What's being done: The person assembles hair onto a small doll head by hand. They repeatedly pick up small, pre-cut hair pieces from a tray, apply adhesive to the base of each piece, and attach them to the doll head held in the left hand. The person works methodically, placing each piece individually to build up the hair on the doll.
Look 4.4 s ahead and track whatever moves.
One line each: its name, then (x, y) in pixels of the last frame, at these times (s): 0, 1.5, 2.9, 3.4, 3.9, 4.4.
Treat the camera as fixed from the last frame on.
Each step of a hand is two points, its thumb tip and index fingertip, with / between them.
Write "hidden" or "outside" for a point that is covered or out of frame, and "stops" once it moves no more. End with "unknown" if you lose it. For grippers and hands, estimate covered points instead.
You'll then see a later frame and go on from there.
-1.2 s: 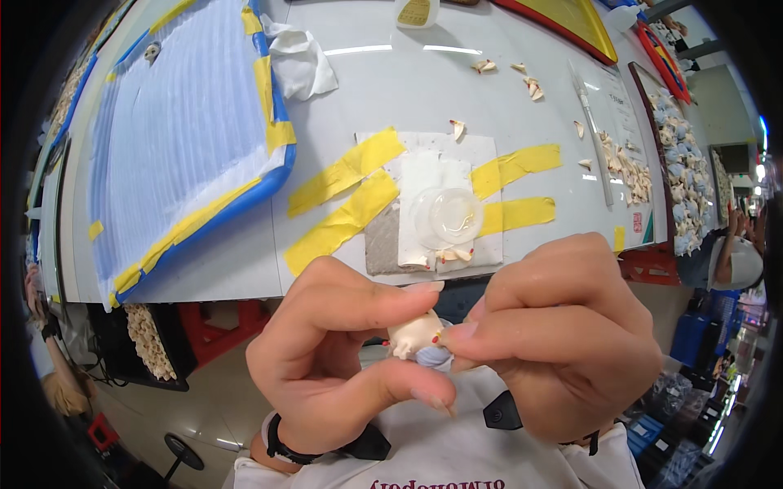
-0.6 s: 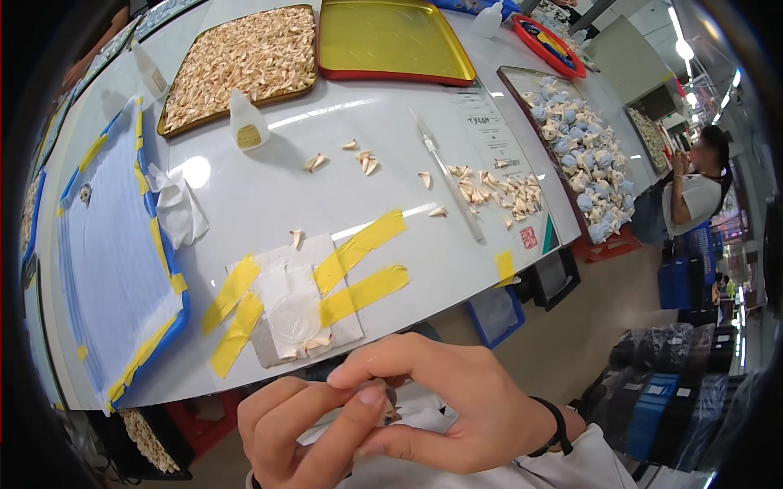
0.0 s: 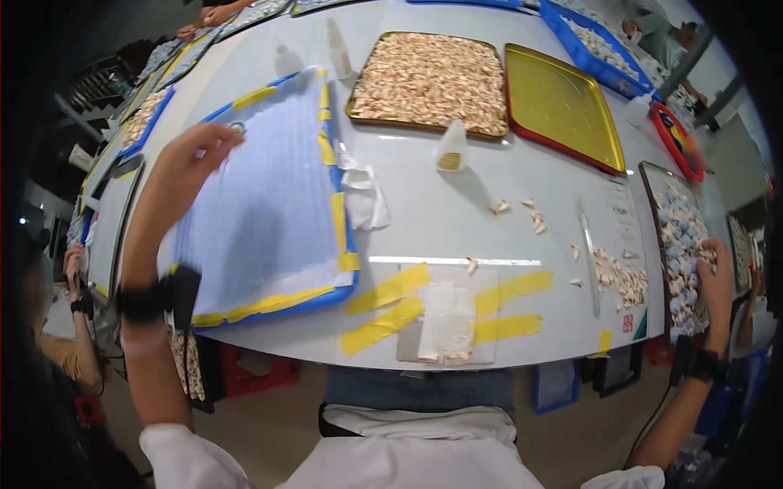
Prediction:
small doll head with blue hair: (237, 130) (405, 393) (415, 388) (417, 403) (395, 375) (392, 374)
small cream piece with red tip: hidden (564, 341) (479, 392) (444, 406) hidden hidden
left hand: (220, 158)/(231, 144) (407, 415)/(391, 361) (396, 429)/(403, 357) (427, 441)/(404, 372) (403, 413)/(391, 368) (403, 396)/(392, 347)
right hand: (708, 263)/(710, 248) (559, 349)/(572, 331) (485, 389)/(499, 379) (458, 412)/(468, 405) (602, 328)/(609, 302) (620, 277)/(618, 269)

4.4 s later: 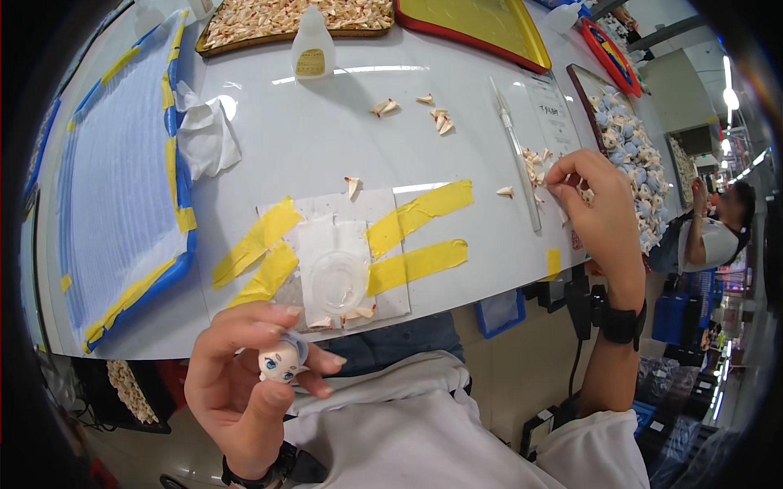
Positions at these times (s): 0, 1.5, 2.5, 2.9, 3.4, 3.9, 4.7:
small doll head with blue hair: (281, 358) (266, 375) (324, 413) (356, 437) (391, 444) (667, 206) hidden
small cream piece with red tip: hidden (417, 266) (340, 414) (367, 440) (400, 447) hidden hidden
left hand: (287, 399)/(265, 325) (295, 434)/(259, 348) (331, 425)/(305, 386) (350, 433)/(346, 413) (398, 438)/(390, 434) (346, 385)/(306, 363) (260, 409)/(265, 403)
right hand: (565, 189)/(562, 180) (429, 263)/(412, 235) (354, 401)/(355, 411) (375, 409)/(383, 433) (398, 431)/(411, 417) (661, 207)/(661, 189) (680, 201)/(685, 186)

